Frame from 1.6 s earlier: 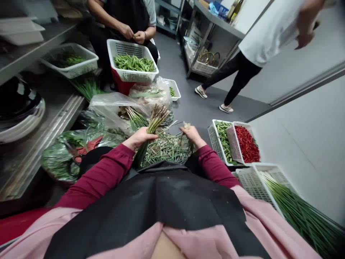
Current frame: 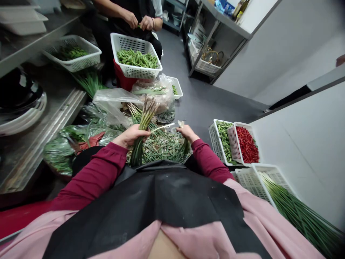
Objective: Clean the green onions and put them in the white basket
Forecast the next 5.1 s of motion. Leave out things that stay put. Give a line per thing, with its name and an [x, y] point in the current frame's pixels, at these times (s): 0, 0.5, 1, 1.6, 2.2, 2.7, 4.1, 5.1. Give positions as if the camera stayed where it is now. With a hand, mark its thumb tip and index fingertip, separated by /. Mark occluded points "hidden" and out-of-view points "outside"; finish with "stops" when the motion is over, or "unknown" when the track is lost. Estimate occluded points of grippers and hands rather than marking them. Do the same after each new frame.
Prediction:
bunch of unpeeled green onions: [142, 129] [150, 130] [151, 133] [151, 131] [143, 131] [149, 129] stops
bunch of peeled green onions: [185, 139] [175, 137] [167, 142] [168, 142] [177, 132] hidden [167, 140] [178, 137]
left hand: [152, 134]/[149, 134] [159, 134]/[160, 132] [156, 138]/[164, 132] [160, 135]/[161, 131] [153, 129]/[151, 126] [159, 128]/[157, 126] [159, 133]/[159, 132] [157, 136]/[151, 134]
right hand: [176, 127]/[179, 129] [177, 117]/[177, 121] [155, 131]/[157, 132] [161, 130]/[163, 130] [179, 120]/[183, 123] unknown

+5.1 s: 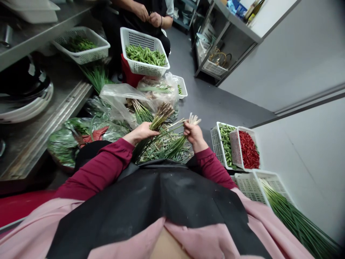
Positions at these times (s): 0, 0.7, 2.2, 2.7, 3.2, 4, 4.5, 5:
bunch of peeled green onions: [182, 137] [178, 139] [171, 139] [173, 141] [198, 128] [177, 134] [169, 141] [172, 139]
left hand: [161, 135]/[156, 133] [160, 136]/[156, 135] [160, 132]/[160, 131] [164, 135]/[160, 132] [154, 134]/[151, 132] [162, 136]/[163, 134] [165, 139]/[163, 135] [162, 133]/[163, 131]
right hand: [182, 122]/[186, 122] [171, 126]/[171, 126] [164, 125]/[167, 128] [164, 131]/[168, 131] [203, 111]/[205, 113] [176, 117]/[178, 120] [162, 129]/[163, 129] [168, 125]/[168, 125]

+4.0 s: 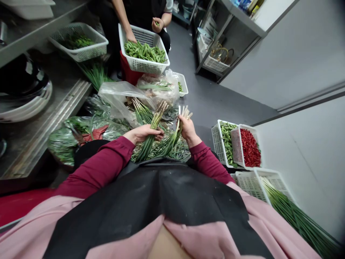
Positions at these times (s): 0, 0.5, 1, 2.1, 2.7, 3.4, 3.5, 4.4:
bunch of peeled green onions: [177, 132] [169, 140] [172, 138] [182, 136] [178, 137] [173, 139] stops
right hand: [176, 115]/[178, 118] [162, 128]/[163, 128] [168, 123]/[168, 124] [182, 122]/[182, 123] unknown

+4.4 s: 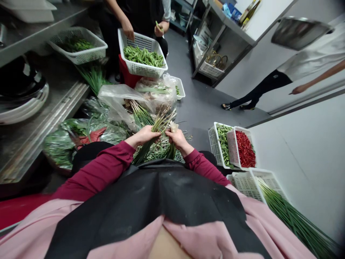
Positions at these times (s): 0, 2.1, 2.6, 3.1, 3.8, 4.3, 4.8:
bunch of unpeeled green onions: [153, 132] [152, 137] [153, 137] [155, 137] stops
bunch of peeled green onions: [172, 142] [180, 140] [186, 138] [187, 141] [186, 142] [186, 144] [186, 145]
left hand: [164, 135]/[161, 135] [166, 141]/[158, 142] [166, 141]/[160, 138] [168, 141]/[162, 139] [171, 141]/[161, 145] stops
right hand: [164, 132]/[167, 133] [174, 126]/[174, 119] [184, 122]/[183, 123] [183, 125]/[184, 127] [183, 128]/[181, 129] [184, 129]/[180, 129] [184, 131]/[179, 129]

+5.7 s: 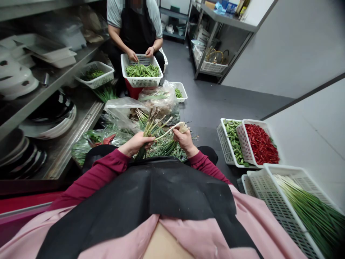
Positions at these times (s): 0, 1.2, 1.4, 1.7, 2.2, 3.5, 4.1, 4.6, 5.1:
bunch of unpeeled green onions: [146, 135] [144, 136] [144, 135] [143, 135] [143, 136] [139, 135] [153, 136] [147, 131] [160, 125]
bunch of peeled green onions: [176, 142] [187, 136] [180, 139] [180, 140] [186, 138] [185, 140] [172, 138] [178, 132] [174, 139]
left hand: [158, 139]/[151, 142] [155, 140]/[148, 143] [155, 140]/[148, 143] [155, 139]/[147, 143] [154, 139]/[146, 144] [150, 138]/[143, 141] [162, 138]/[161, 141] [157, 130]/[158, 130] [173, 127]/[170, 128]
right hand: [172, 129]/[170, 129] [186, 120]/[184, 121] [176, 123]/[174, 127] [172, 127]/[174, 130] [179, 125]/[180, 127] [176, 128]/[177, 130] [169, 122]/[169, 126] [187, 113]/[184, 119] [176, 118]/[173, 123]

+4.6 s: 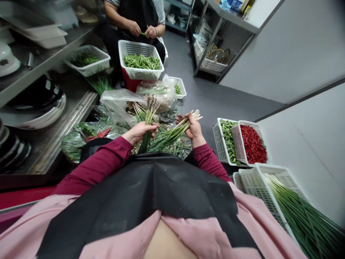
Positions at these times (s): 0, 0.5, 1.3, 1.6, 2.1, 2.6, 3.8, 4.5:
bunch of unpeeled green onions: [147, 127] [162, 122] [158, 126] [155, 126] [156, 127] [154, 127] [142, 127] [148, 126]
bunch of peeled green onions: [179, 130] [175, 137] [174, 135] [175, 135] [174, 138] [178, 137] [190, 132] [192, 127]
left hand: [158, 127]/[159, 126] [175, 125]/[172, 125] [167, 129]/[166, 129] [165, 128]/[164, 126] [166, 131]/[165, 128] [167, 131]/[163, 131] [153, 128]/[151, 129] [158, 128]/[159, 127]
right hand: [190, 111]/[186, 117] [179, 115]/[175, 121] [165, 123]/[168, 126] [168, 122]/[170, 124] [165, 128]/[169, 131] [171, 128]/[170, 126] [185, 121]/[188, 121] [193, 112]/[193, 114]

